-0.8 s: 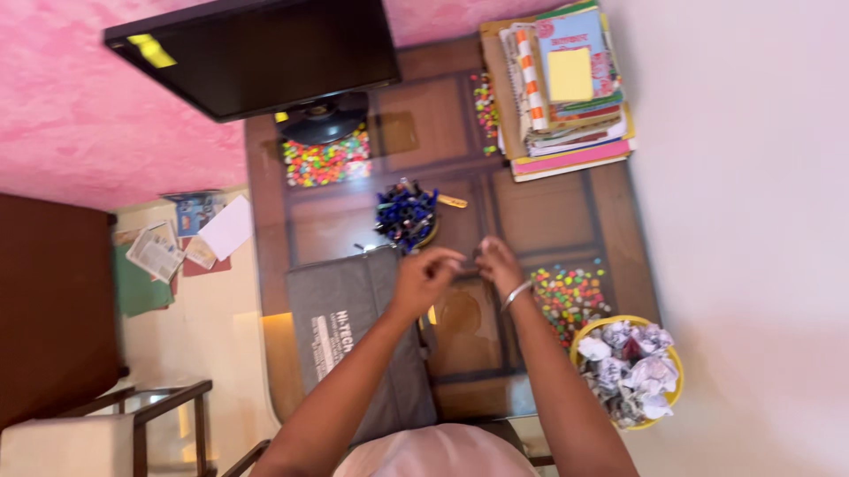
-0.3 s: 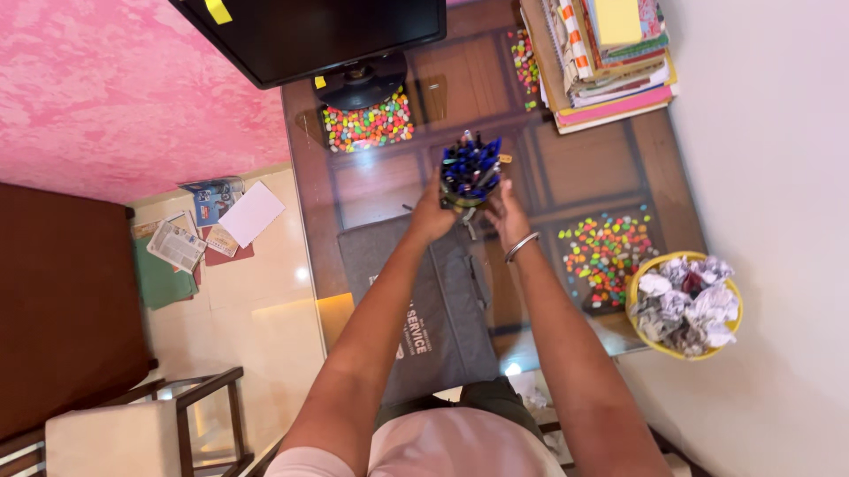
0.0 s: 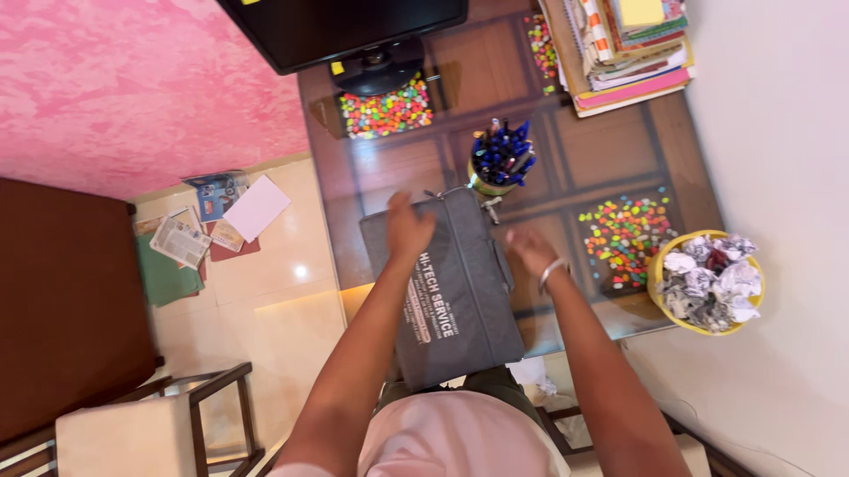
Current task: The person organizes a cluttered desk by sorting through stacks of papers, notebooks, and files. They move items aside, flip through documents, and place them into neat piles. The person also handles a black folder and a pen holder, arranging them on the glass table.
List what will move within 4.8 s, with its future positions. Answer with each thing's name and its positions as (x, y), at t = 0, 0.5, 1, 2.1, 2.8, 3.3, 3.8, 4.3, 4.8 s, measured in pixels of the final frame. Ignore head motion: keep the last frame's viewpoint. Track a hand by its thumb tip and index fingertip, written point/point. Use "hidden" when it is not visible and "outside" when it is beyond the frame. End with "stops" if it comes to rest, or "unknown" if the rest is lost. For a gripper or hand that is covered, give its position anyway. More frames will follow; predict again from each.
dark grey zippered folder: (444, 288) (435, 283) (390, 270) (423, 289) stops
narrow green and orange wrapper: (501, 143) (501, 143) (501, 143) hidden (477, 153) (422, 167) (473, 199) (630, 258) hidden
small silvery scrap: (492, 208) (492, 208) (492, 208) (534, 259) (542, 269) (560, 271) (640, 287) hidden hidden
left hand: (429, 211)/(408, 192) (390, 278)/(376, 272) (348, 260)/(332, 256) (472, 165)/(475, 155) (478, 147)/(477, 141) (460, 184)/(463, 181) (525, 224)/(529, 221) (681, 274)/(684, 265) (691, 243)/(693, 240)
right hand: (505, 234)/(509, 230) (457, 268)/(471, 262) (420, 255)/(442, 247) (538, 246)/(536, 244) (550, 254)/(547, 251) (572, 260)/(568, 257) (663, 286)/(660, 278) (768, 307)/(779, 305) (753, 302)/(764, 288)

